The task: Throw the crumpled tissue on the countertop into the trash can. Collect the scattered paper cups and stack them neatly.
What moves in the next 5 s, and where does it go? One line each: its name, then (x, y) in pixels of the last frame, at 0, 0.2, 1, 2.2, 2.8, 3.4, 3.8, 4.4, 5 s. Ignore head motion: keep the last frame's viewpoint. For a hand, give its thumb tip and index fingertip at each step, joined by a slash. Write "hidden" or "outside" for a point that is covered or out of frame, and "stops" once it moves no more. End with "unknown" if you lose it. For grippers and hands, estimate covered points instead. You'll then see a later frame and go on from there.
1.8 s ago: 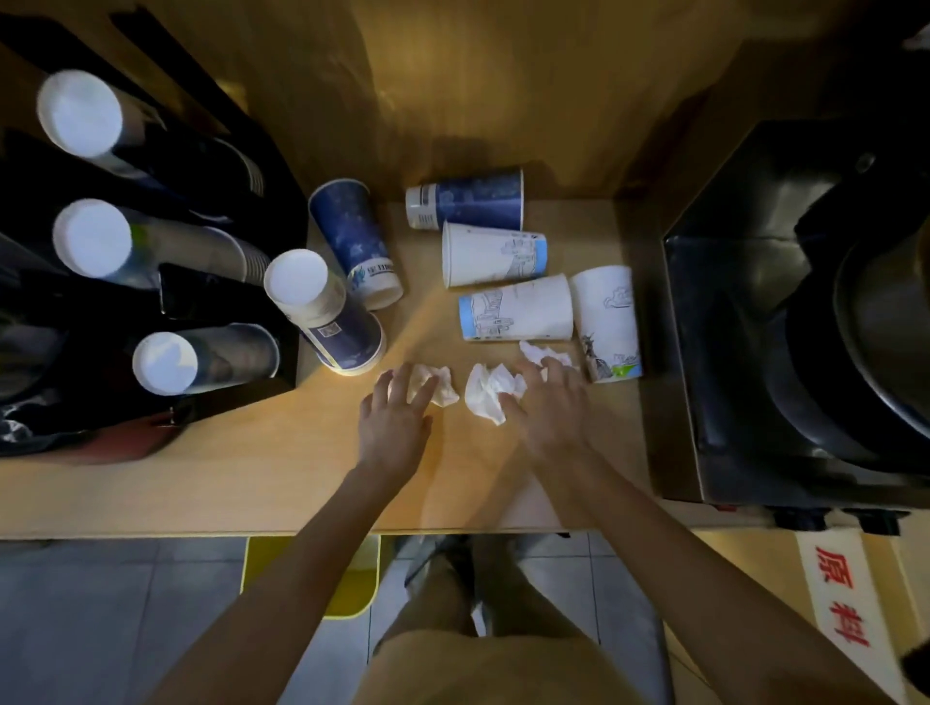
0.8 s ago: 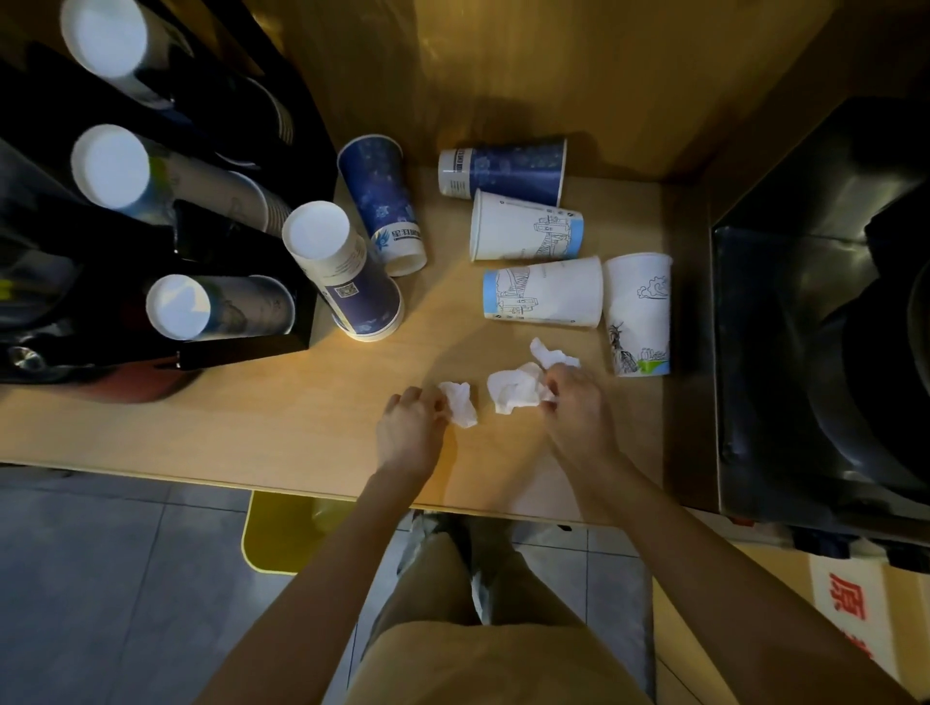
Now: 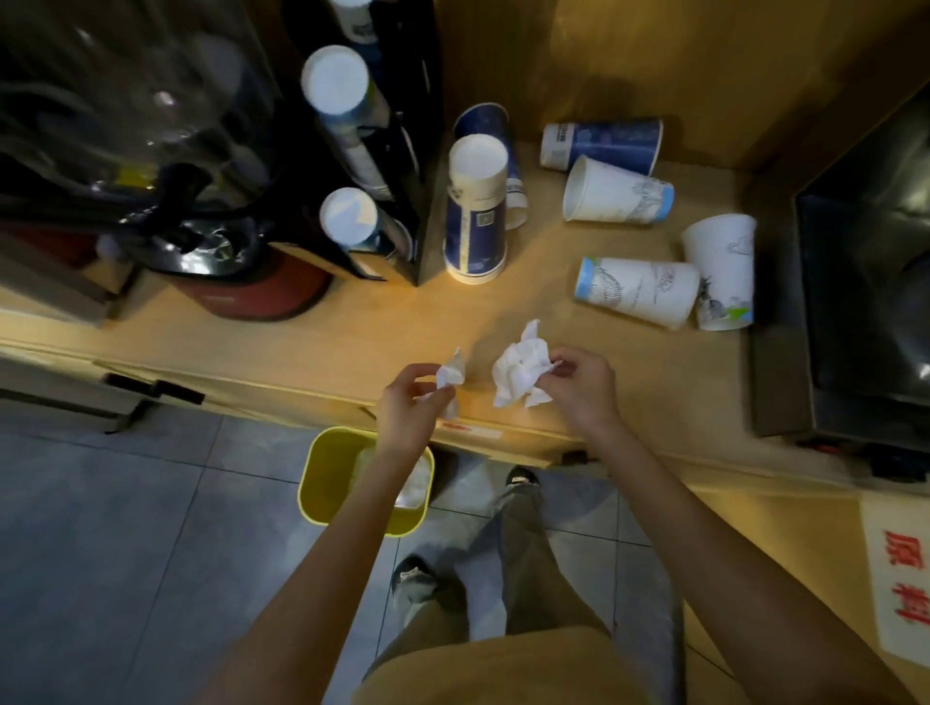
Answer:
small crumpled white tissue: (449, 378) (406, 416) (332, 493) hidden hidden hidden hidden hidden hidden
large wad of crumpled white tissue: (523, 368) (520, 386) (378, 487) (406, 488) (406, 488) hidden hidden hidden hidden
white paper cup with blue base: (636, 289) (636, 289) (636, 289) (636, 289) (636, 289) (636, 289) (625, 280) (605, 253) (587, 280)
left hand: (453, 387)/(448, 374) (413, 426)/(404, 414) (336, 505)/(330, 489) (355, 475)/(353, 483) (483, 366)/(478, 372) (650, 303)/(659, 230) (619, 278)/(640, 233) (645, 267)/(600, 207) (637, 275)/(586, 256)
right hand: (535, 379)/(533, 368) (533, 393)/(530, 377) (389, 486)/(383, 488) (393, 465)/(396, 468) (572, 378)/(566, 374) (735, 283)/(757, 258) (712, 298)/(749, 274) (715, 301)/(754, 275) (689, 280)/(729, 283)

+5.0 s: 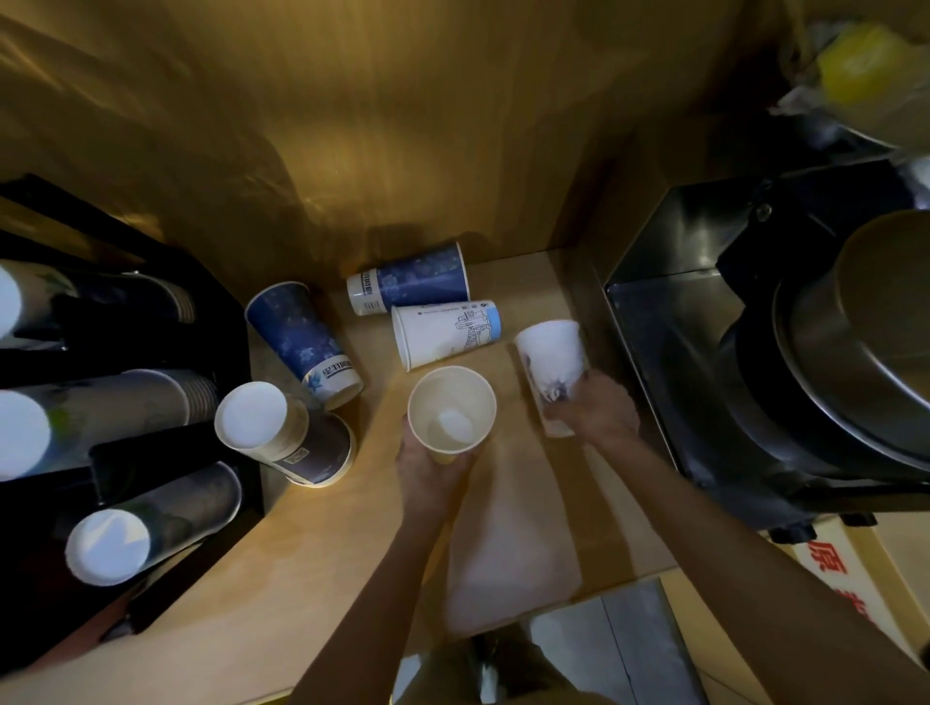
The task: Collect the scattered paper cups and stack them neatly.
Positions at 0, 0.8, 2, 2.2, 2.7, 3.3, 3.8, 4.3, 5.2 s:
white paper cup with blue base: (450, 416) (449, 444) (452, 433) (452, 429) (448, 429) (450, 426) (512, 397) (568, 385) (567, 382)
white paper cup with green and blue base: (555, 372) (455, 406) (454, 418) (453, 415) (449, 418) hidden hidden hidden hidden
white paper cup with blue base: (445, 331) (445, 331) (464, 345) (449, 313) (464, 356) (451, 406) (520, 376) (574, 367) (575, 369)
left hand: (483, 446)/(433, 414) (466, 438)/(438, 413) (475, 458)/(431, 429) (466, 464)/(427, 427) (471, 461)/(427, 419) (473, 445)/(435, 414) (527, 445)/(477, 363) (574, 414)/(542, 341) (374, 316)/(376, 318)
right hand: (542, 404)/(580, 385) (437, 466)/(464, 362) (442, 374)/(434, 316) (446, 349)/(467, 284) (450, 397)/(497, 285) (427, 461)/(475, 378) (502, 432)/(546, 343) (561, 405)/(603, 340) (441, 275)/(432, 286)

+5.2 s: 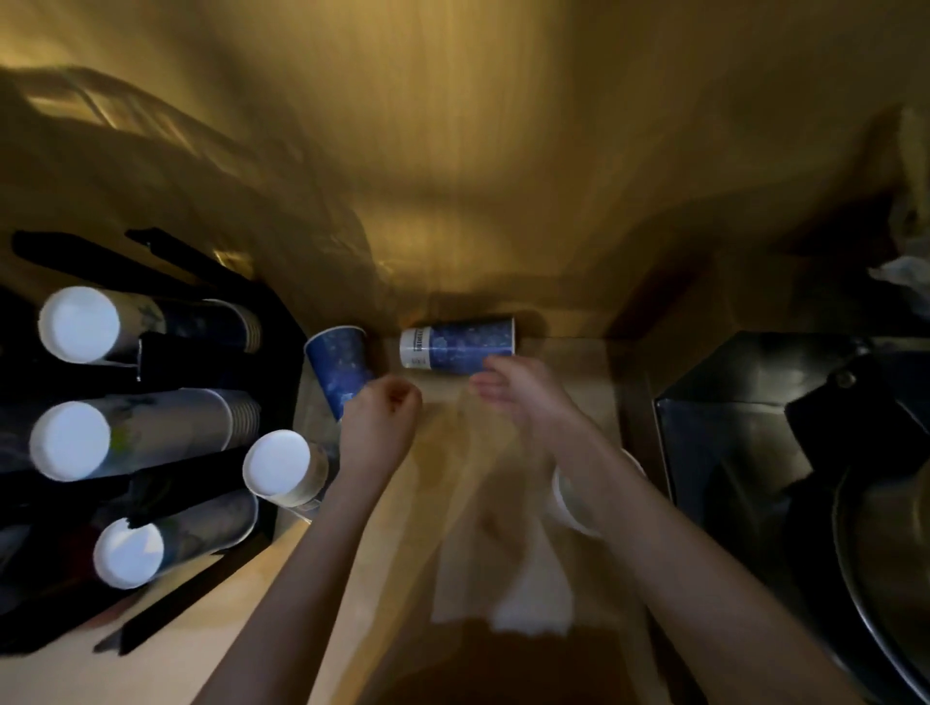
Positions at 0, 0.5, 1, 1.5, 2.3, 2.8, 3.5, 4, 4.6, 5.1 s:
blue paper cup: (341, 369) (343, 370) (383, 367) (448, 440) (449, 503) (452, 516) (464, 509) (464, 518) stops
blue paper cup: (459, 346) (459, 344) (483, 348) (540, 330) (459, 473) (463, 475) (472, 465) (480, 480) stops
blue paper cup: (295, 474) (295, 474) (295, 474) (295, 474) (295, 474) (295, 474) (295, 474) (295, 474) (313, 475) (351, 409)
left hand: (411, 387)/(414, 387) (377, 389)/(309, 390) (425, 383)/(386, 385) (475, 505)/(425, 436) (468, 535)/(432, 472) (471, 524)/(443, 483) (477, 540)/(437, 474) (272, 539)/(271, 528) (262, 497)/(280, 471) (263, 467)/(278, 450)
right hand: (485, 359)/(475, 365) (469, 334)/(468, 351) (485, 326)/(515, 346) (521, 352)/(619, 286) (444, 536)/(494, 418) (444, 546)/(499, 455) (461, 550)/(511, 447) (352, 501)/(320, 430) (282, 497)/(282, 416) (385, 386)/(413, 333)

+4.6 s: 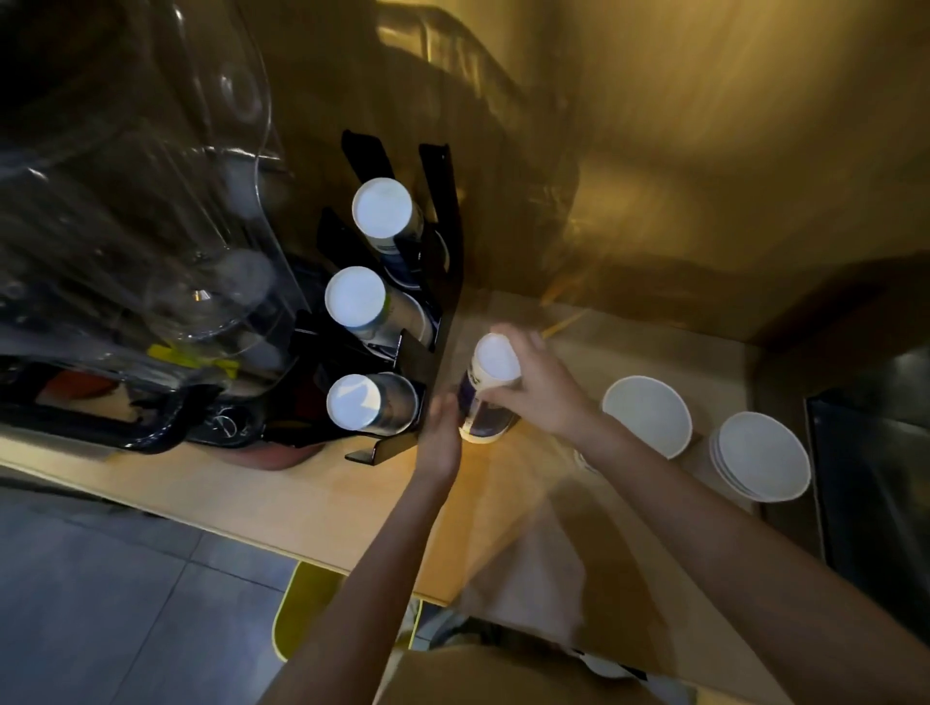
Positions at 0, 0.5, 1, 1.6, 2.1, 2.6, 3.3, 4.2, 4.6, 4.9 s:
blue paper cup: (491, 385) (557, 330) (643, 340) (730, 411) (771, 419) (805, 413) (752, 360) (683, 422) stops
blue paper cup: hidden hidden hidden hidden (652, 377) (656, 383) (533, 344) (576, 353) (691, 418) (716, 425)
left hand: (455, 389)/(461, 376) (480, 358)/(484, 351) (554, 326)/(566, 309) (636, 374)/(658, 370) (635, 352)/(653, 350) (629, 369)/(594, 311) (494, 377)/(533, 377) (514, 382)/(531, 373) (651, 446)/(599, 345) (678, 447)/(631, 343)
right hand: (480, 390)/(490, 325) (613, 309)/(635, 273) (725, 345)/(697, 329) (610, 435)/(649, 311) (659, 449)/(689, 344) (684, 442)/(709, 337) (724, 386)/(822, 305) (705, 398)/(734, 353) (632, 461)/(659, 343) (643, 468)/(673, 363)

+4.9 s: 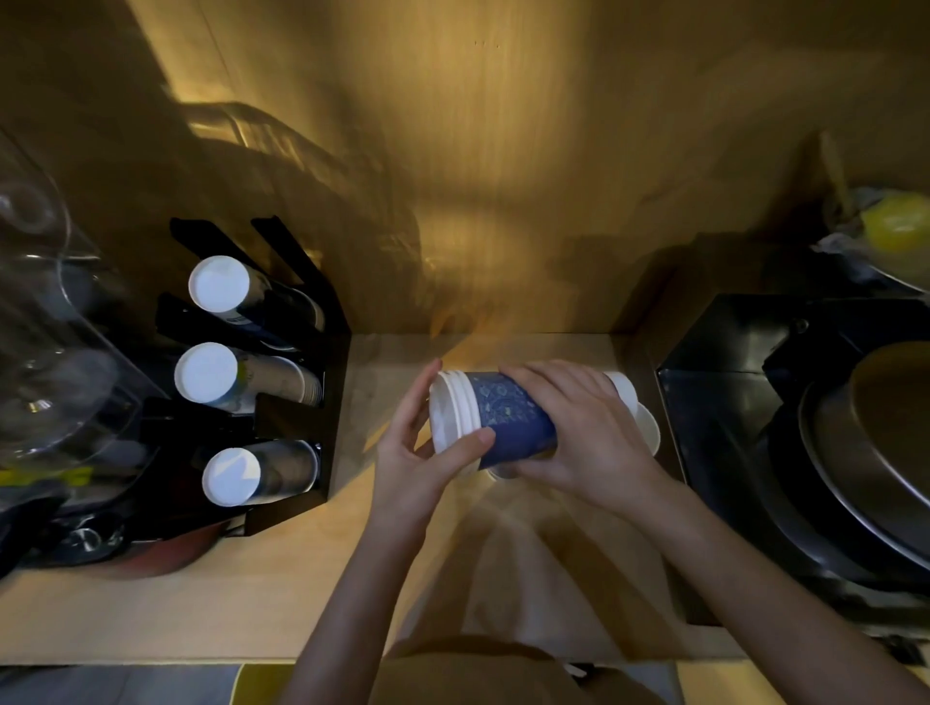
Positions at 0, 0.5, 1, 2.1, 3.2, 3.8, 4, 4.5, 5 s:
blue paper cup: (535, 413) (563, 385) (612, 274) (491, 399) (464, 391) stops
white paper cup with green and blue base: hidden (450, 425) (405, 415) (405, 431) (485, 400) (578, 426) (598, 430) (676, 397) (649, 432)
white paper cup with line drawings: hidden hidden hidden hidden hidden (509, 406) (520, 399) (677, 331) (679, 386)
left hand: (498, 440)/(446, 359) (441, 404)/(447, 384) (357, 432)/(394, 409) (352, 452)/(393, 429) (449, 426)/(400, 359) (527, 389)/(494, 334) (504, 353)/(479, 324) (737, 358)/(691, 256) (718, 424)/(709, 340)
right hand: (498, 467)/(500, 368) (528, 426)/(517, 359) (568, 346)/(637, 241) (471, 446)/(503, 378) (526, 415)/(532, 318) (547, 481)/(562, 376) (565, 485)/(585, 382) (624, 417)/(677, 320) (626, 434)/(674, 365)

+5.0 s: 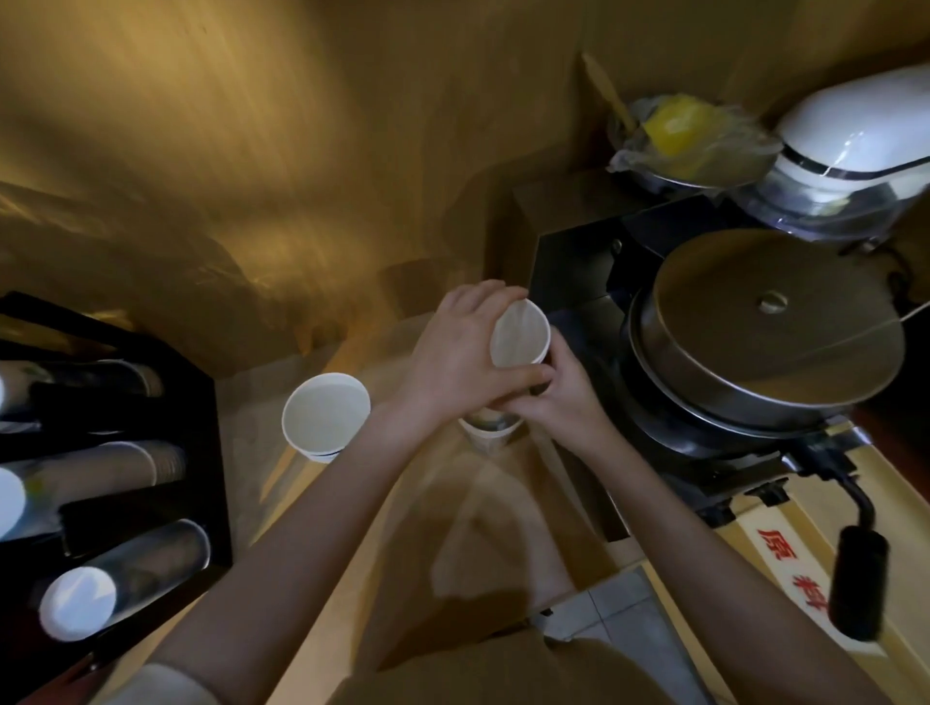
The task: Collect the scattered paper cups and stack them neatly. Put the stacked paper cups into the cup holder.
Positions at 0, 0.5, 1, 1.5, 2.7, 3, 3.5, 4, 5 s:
white paper cup with blue base: (491, 432) (496, 418) (499, 406) (414, 380) outside (36, 613) (103, 584) (81, 602) (81, 602)
blue paper cup: (334, 442) (334, 442) (334, 442) (334, 442) (334, 442) (334, 442) (334, 442) (334, 442) (308, 366)
blue paper cup: (325, 414) (325, 414) (325, 414) (325, 414) (325, 414) (325, 414) (325, 414) (325, 414) (288, 419)
white paper cup with line drawings: (514, 342) (511, 395) (498, 384) (409, 354) hidden hidden hidden hidden hidden
left hand: (552, 369)/(527, 289) (543, 425)/(518, 356) (519, 425)/(495, 366) (473, 395)/(373, 301) outside (13, 661)/outside (60, 646)/(31, 588) (124, 517)/(140, 514) (341, 428)/(240, 366)
right hand: (483, 403)/(510, 321) (486, 445)/(504, 379) (512, 449)/(499, 441) (468, 325)/(385, 357) (26, 693)/outside (81, 633)/(76, 552) (114, 584)/(136, 574) (376, 494)/(351, 509) (327, 373)/(289, 424)

